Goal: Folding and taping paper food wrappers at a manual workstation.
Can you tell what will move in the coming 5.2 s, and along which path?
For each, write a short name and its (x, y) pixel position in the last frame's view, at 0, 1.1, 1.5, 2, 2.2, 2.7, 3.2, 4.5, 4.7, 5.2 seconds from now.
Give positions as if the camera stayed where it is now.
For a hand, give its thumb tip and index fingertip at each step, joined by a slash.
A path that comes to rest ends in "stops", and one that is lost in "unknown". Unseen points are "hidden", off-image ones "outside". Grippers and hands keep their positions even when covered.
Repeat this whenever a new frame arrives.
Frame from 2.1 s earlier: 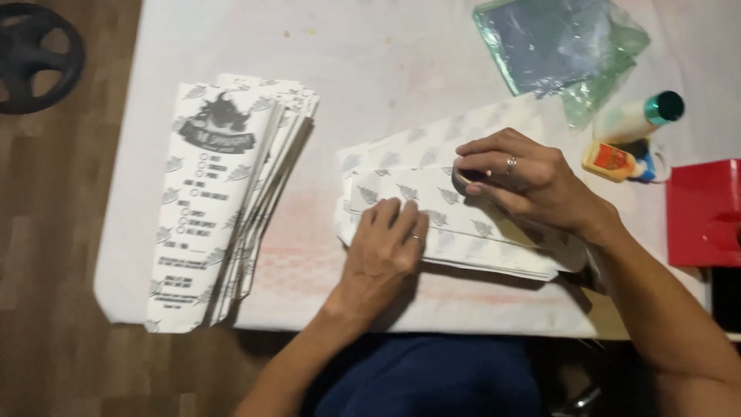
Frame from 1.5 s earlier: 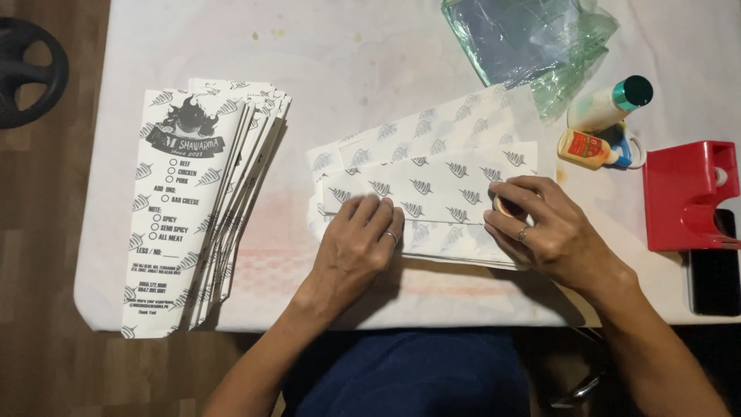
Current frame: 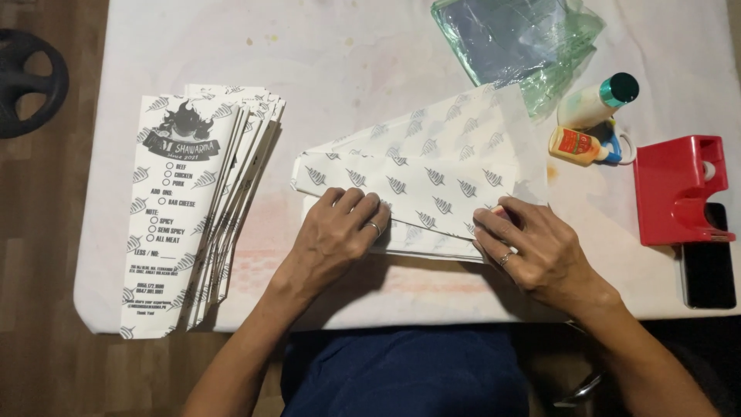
folded printed shawarma wrapper: (411, 199) (401, 196) (404, 197) (408, 197) (410, 195) (405, 193) (402, 207) (397, 198) (393, 197) (399, 204)
small round jar with red center: (500, 217) hidden hidden hidden hidden hidden (320, 174) (496, 174) (510, 178) (544, 190)
left hand: (381, 216)/(384, 211) (370, 213)/(378, 226) (305, 202)/(318, 192) (309, 196)/(326, 192) (330, 206)/(330, 212) (392, 251)/(393, 207) (375, 249)/(397, 213) (383, 255)/(387, 216) (374, 242)/(383, 215) (338, 232)/(384, 222)
right hand: (479, 240)/(478, 233) (475, 240)/(477, 234) (476, 238)/(478, 235) (481, 237)/(480, 230) (478, 233)/(478, 229) (496, 237)/(468, 216) (340, 187)/(316, 167) (498, 193)/(495, 171) (461, 187)/(453, 165) (470, 183)/(461, 167)

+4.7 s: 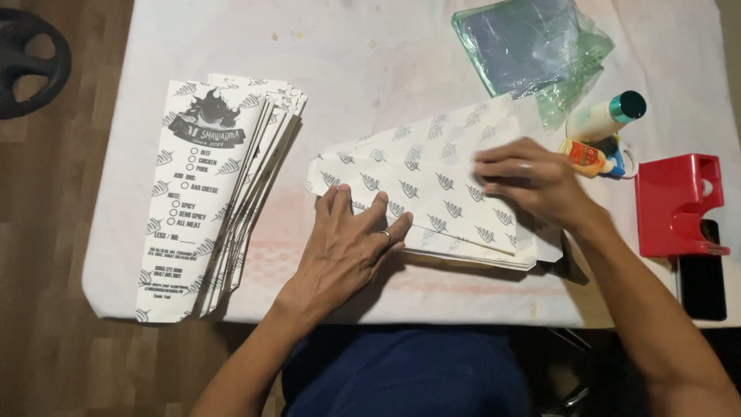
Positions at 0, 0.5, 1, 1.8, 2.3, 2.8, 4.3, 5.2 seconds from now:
folded printed shawarma wrapper: (417, 199) (420, 207) (410, 172) (189, 181) (191, 196) stops
small round jar with red center: (533, 186) (559, 198) (584, 209) (591, 204) stops
printed wrapper paper sheet: (446, 133) (446, 133) (446, 133) (446, 133) (439, 185) (443, 182) (439, 191) (447, 183)
left hand: (398, 241)/(407, 215) (359, 230)/(404, 223) (348, 198)/(424, 194) (181, 222)/(169, 202) (374, 243)/(384, 216) (372, 244)/(376, 224) (361, 247)/(326, 180) (361, 247)/(341, 198)
right hand: (482, 193)/(477, 172) (490, 190)/(483, 173) (583, 207)/(581, 196) (481, 258)/(480, 236) (480, 259)/(479, 239) (477, 262)/(480, 245) (502, 274)/(527, 192) (516, 278)/(539, 210)

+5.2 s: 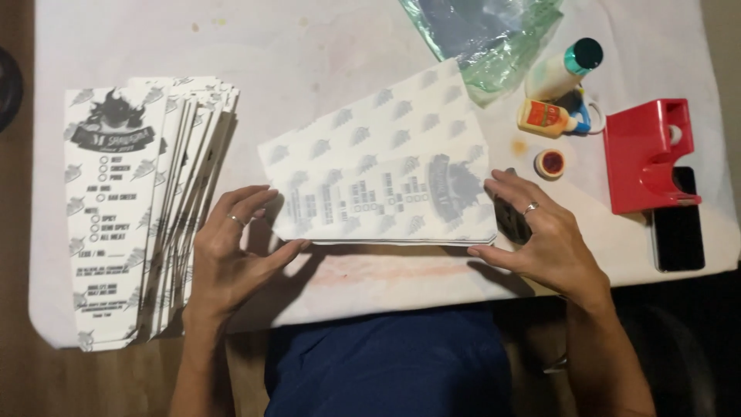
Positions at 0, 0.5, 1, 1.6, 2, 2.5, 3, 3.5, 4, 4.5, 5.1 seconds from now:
right hand: (473, 253)/(488, 179) (476, 243)/(497, 197) (477, 239)/(498, 215) (476, 241)/(498, 223) (475, 244)/(502, 220) (479, 236)/(505, 222) (475, 235)/(497, 222) (472, 240)/(499, 211) (459, 229)/(463, 201) stops

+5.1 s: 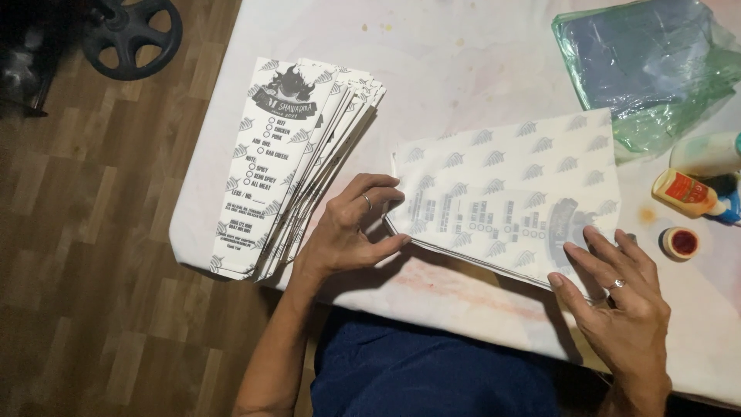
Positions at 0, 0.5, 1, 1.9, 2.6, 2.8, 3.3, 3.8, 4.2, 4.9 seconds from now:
printed wrapper paper sheet: (505, 200) (504, 197) (511, 190) (515, 189) (509, 190) (510, 189) (506, 200) (503, 201) (502, 197) (502, 205)
right hand: (558, 276)/(574, 247) (565, 291)/(602, 253) (571, 289)/(599, 272) (547, 280)/(558, 270) (543, 259)/(552, 246) (558, 244)/(563, 232) (541, 137)/(549, 122) (541, 149)/(547, 116) (498, 219)/(505, 167) (414, 175)/(418, 144)

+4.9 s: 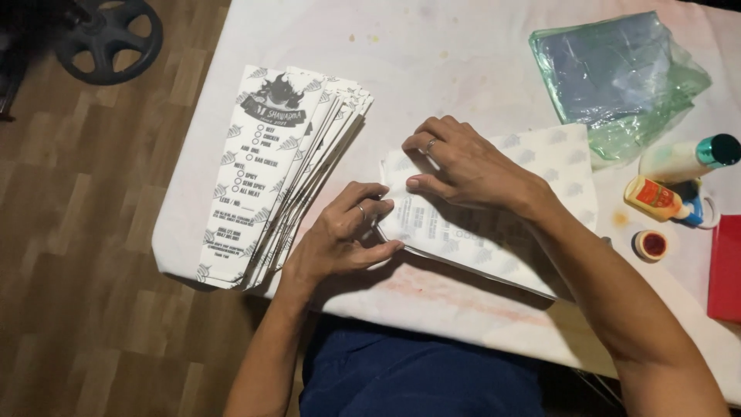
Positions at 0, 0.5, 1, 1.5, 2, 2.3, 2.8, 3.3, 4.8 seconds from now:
printed wrapper paper sheet: (489, 211) (485, 210) (494, 200) (498, 199) stops
left hand: (403, 244)/(392, 209) (404, 243)/(392, 208) (402, 245)/(393, 209) (408, 244)/(397, 204) (402, 244)/(397, 208) (403, 248)/(396, 208) (415, 246)/(395, 206) (438, 243)/(430, 235) (402, 231)/(396, 233)
right hand: (404, 182)/(407, 152) (451, 201)/(442, 172) (496, 275)/(500, 276) (501, 269)/(501, 272) (480, 267)/(488, 259) (475, 262)/(481, 259) (478, 258)/(483, 264) (473, 264)/(483, 259) (467, 258)/(469, 260)

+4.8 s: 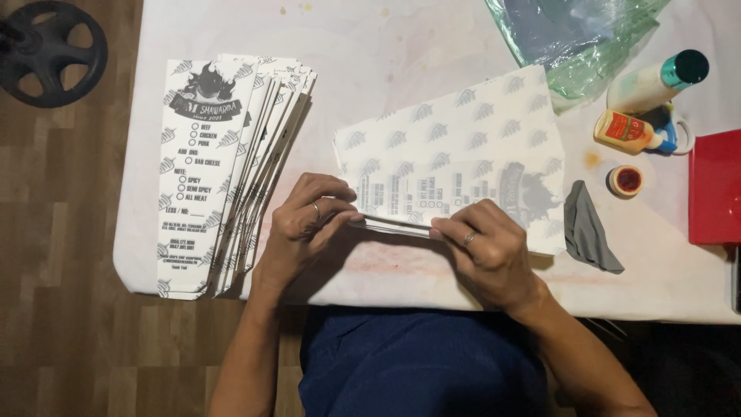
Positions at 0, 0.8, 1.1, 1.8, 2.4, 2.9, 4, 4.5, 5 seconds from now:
left hand: (359, 211)/(355, 214) (365, 199)/(350, 211) (366, 201)/(349, 212) (390, 228)/(392, 222) (378, 238)/(398, 212) (408, 250)/(426, 219) (407, 256)/(447, 221) stops
right hand: (431, 227)/(435, 229) (437, 216)/(436, 210) (438, 216)/(436, 210) (437, 218)/(450, 214) (466, 222)/(471, 225) (468, 224)/(472, 216) (492, 221)/(508, 220) (510, 220)/(520, 219) (583, 214)/(598, 205)

